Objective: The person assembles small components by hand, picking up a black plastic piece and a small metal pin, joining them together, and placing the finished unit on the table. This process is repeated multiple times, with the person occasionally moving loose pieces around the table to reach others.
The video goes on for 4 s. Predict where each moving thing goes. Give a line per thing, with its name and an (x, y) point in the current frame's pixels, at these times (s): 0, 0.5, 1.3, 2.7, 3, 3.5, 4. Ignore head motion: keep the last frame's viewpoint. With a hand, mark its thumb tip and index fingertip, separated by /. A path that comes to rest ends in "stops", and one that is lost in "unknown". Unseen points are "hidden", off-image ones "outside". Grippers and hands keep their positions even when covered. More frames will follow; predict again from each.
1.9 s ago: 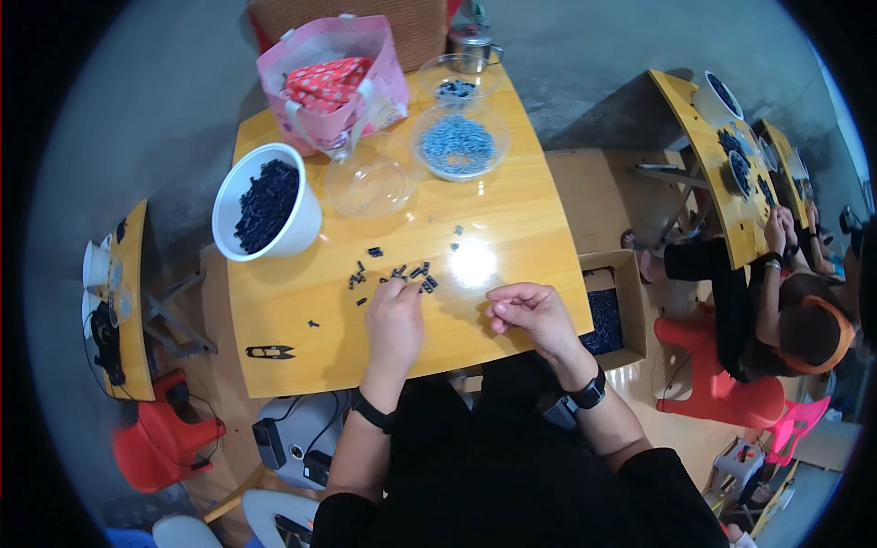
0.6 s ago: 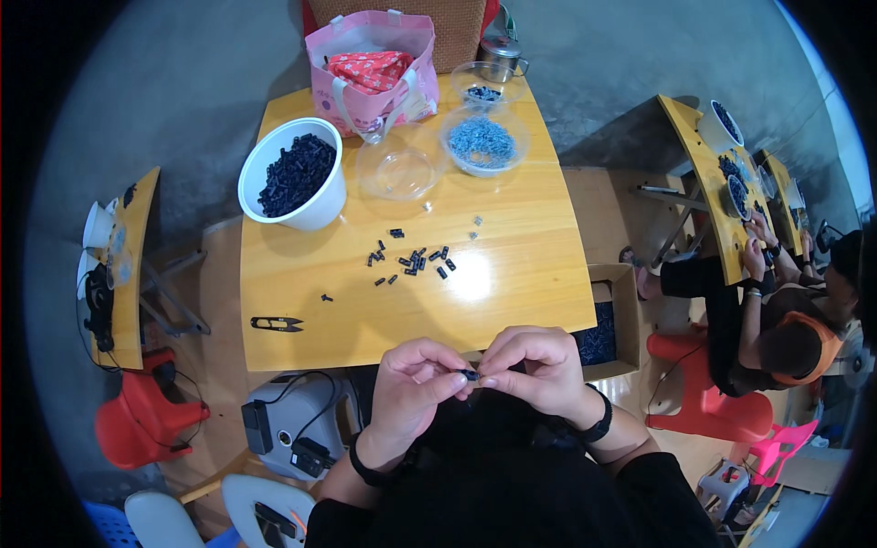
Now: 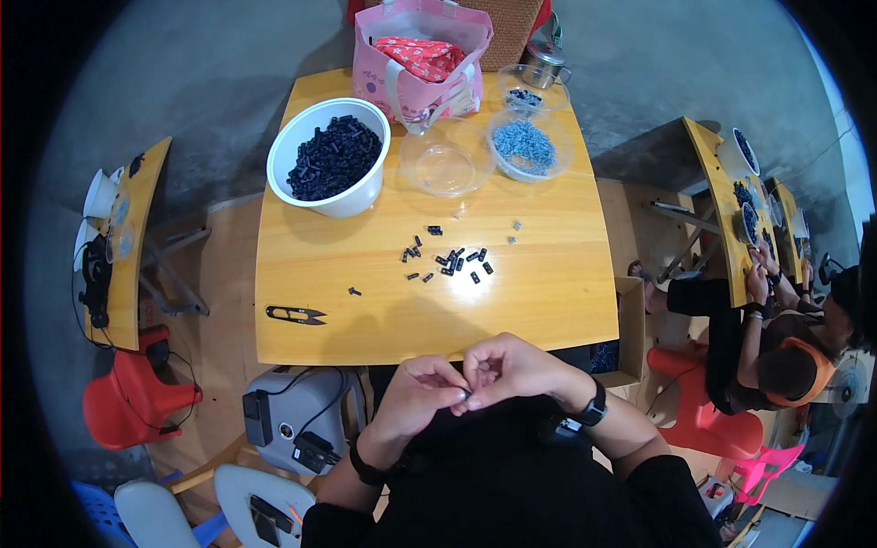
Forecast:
black plastic sleeve: (463, 395) (396, 347) (482, 372) (531, 375) (536, 379) hidden hidden
small black plastic plug: (428, 277) (456, 304) (535, 376) (553, 372) (556, 378) hidden hidden
left hand: (457, 393)/(458, 386) (386, 354)/(390, 341) (474, 377)/(477, 363) (535, 381)/(534, 362) (534, 383)/(538, 362) (529, 386)/(534, 366) (400, 291)/(398, 277)
right hand: (471, 403)/(474, 392) (426, 288)/(431, 284) (539, 371)/(525, 365) (563, 362)/(545, 360) (559, 372)/(525, 374) (548, 381)/(518, 375) (630, 317)/(640, 304)

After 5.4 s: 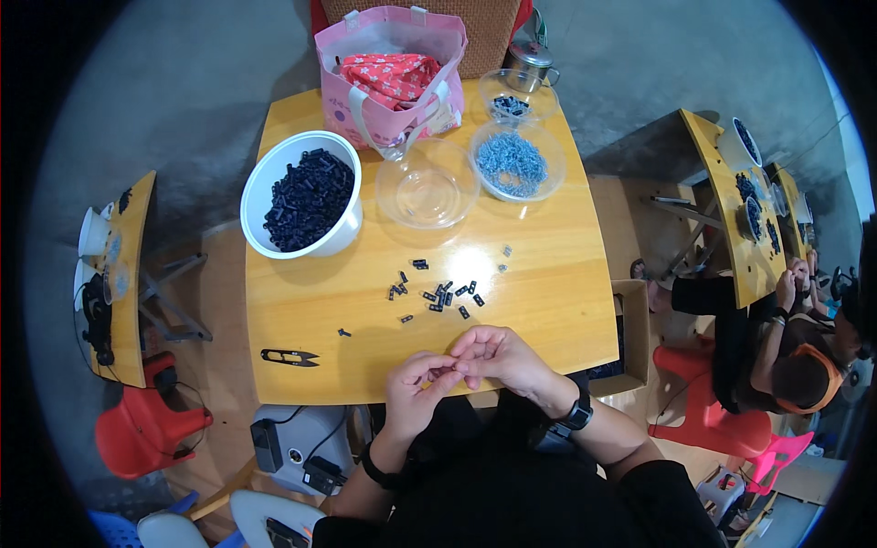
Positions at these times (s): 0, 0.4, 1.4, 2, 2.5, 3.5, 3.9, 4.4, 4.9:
black plastic sleeve: (463, 312) (463, 310) (498, 381) (469, 414) (385, 390) (527, 455) (583, 466) (581, 464) hidden
small black plastic plug: (407, 319) (407, 319) (407, 319) (407, 319) (403, 322) (558, 470) (615, 477) (611, 475) hidden
small metal pin: hidden (492, 321) (510, 390) (471, 409) (391, 386) hidden hidden hidden hidden
left hand: (457, 374)/(456, 361) (462, 320)/(456, 312) (488, 379)/(491, 366) (461, 413)/(456, 402) (381, 392)/(384, 379) (515, 444)/(507, 430) (567, 455)/(555, 446) (565, 453)/(561, 443) (551, 404)/(554, 395)
right hand: (460, 366)/(456, 356) (497, 325)/(500, 318) (524, 390)/(529, 374) (480, 410)/(486, 399) (409, 329)/(417, 318) (551, 434)/(533, 434) (582, 443)/(565, 435) (591, 447)/(536, 454) (572, 398)/(540, 398)

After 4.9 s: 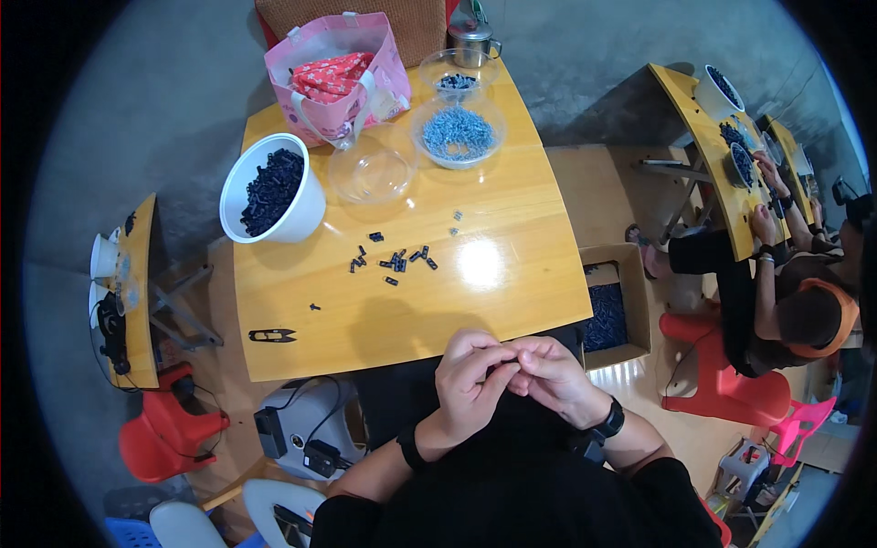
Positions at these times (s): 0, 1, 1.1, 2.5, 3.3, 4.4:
left hand: (510, 363)/(508, 351) (410, 317)/(409, 309) (409, 318)/(408, 311) (390, 360)/(389, 353) (394, 298)/(390, 284) (444, 242)/(443, 230)
right hand: (528, 354)/(496, 356) (468, 243)/(469, 234) (466, 242)/(467, 233) (474, 275)/(474, 265) (467, 221)/(468, 218) (471, 224)/(467, 217)

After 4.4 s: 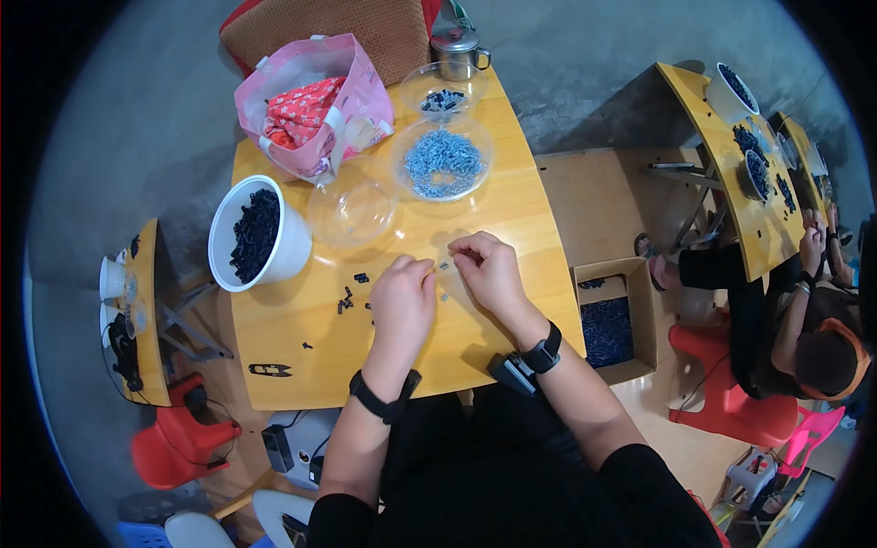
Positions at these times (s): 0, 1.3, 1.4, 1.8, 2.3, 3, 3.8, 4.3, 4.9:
black plastic sleeve: (376, 324) (376, 324) (376, 324) (376, 324) (379, 326) (424, 389) (430, 393) (381, 348) (356, 353)
small metal pin: hidden (446, 274) (438, 333) (433, 373) (438, 357) (445, 388) (441, 388) (393, 347) (369, 353)
left hand: (430, 281)/(428, 268) (402, 349)/(399, 344) (415, 368)/(412, 364) (433, 378)/(429, 371) (382, 329)/(381, 321) (418, 385)/(421, 370) (430, 394)/(430, 380) (381, 353)/(381, 343) (360, 358)/(363, 348)
right hand: (459, 258)/(455, 250) (451, 287)/(451, 280) (446, 331)/(448, 325) (437, 375)/(438, 372) (452, 350)/(452, 348) (474, 376)/(462, 377) (441, 399)/(439, 382) (420, 330)/(421, 308) (399, 295)/(395, 289)

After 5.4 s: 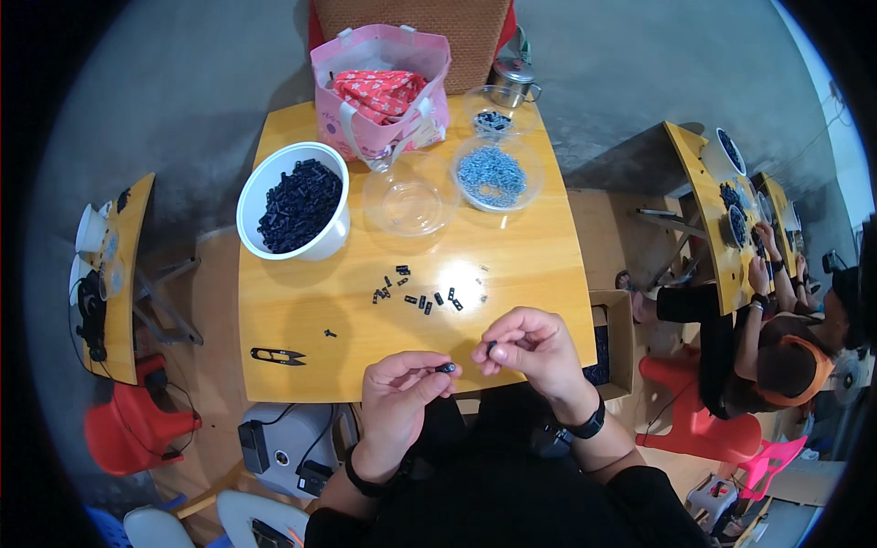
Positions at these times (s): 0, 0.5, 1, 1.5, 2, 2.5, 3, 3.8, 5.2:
black plastic sleeve: (445, 367) (540, 421) (572, 433) (564, 438) (550, 431) (556, 422) hidden hidden hidden
small black plastic plug: (491, 348) (551, 409) (578, 423) (573, 428) (557, 427) (560, 420) hidden hidden hidden
black plastic sleeve: (458, 304) (458, 304) (458, 304) (458, 304) (458, 304) (458, 304) (458, 304) hidden (502, 416)
left hand: (443, 381)/(443, 358) (528, 426)/(516, 408) (552, 432)/(540, 416) (552, 439)/(538, 419) (540, 428)/(538, 412) (542, 425)/(544, 406) (539, 423)/(541, 406) (385, 356)/(382, 349) (498, 427)/(501, 410)
right hand: (491, 353)/(486, 340) (540, 419)/(553, 400) (564, 434)/(579, 413) (557, 429)/(576, 418) (542, 429)/(554, 417) (567, 421)/(530, 399) (553, 422)/(519, 409) (592, 315)/(597, 306) (529, 436)/(530, 421)

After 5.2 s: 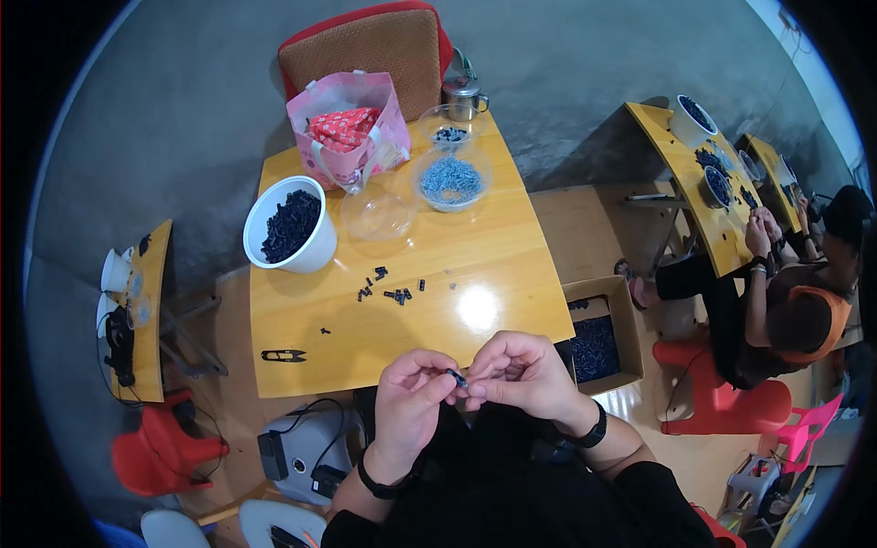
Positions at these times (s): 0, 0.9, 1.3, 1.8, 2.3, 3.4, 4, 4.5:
black plastic sleeve: (456, 377) (392, 383) (348, 373) (338, 359) (408, 379) (483, 394) (440, 386) hidden
small black plastic plug: (367, 290) (367, 290) (366, 292) (365, 292) (431, 372) (492, 388) (458, 385) hidden
left hand: (444, 380)/(447, 365) (402, 394)/(402, 380) (362, 385)/(363, 375) (358, 373)/(358, 360) (432, 388)/(422, 374) (483, 391)/(475, 381) (470, 389)/(462, 375) (410, 357)/(404, 346)
right hand: (477, 390)/(477, 375) (412, 375)/(413, 373) (380, 298)/(380, 292) (385, 295)/(384, 293) (446, 382)/(449, 364) (499, 390)/(504, 385) (481, 380)/(444, 383) (585, 330)/(579, 331)

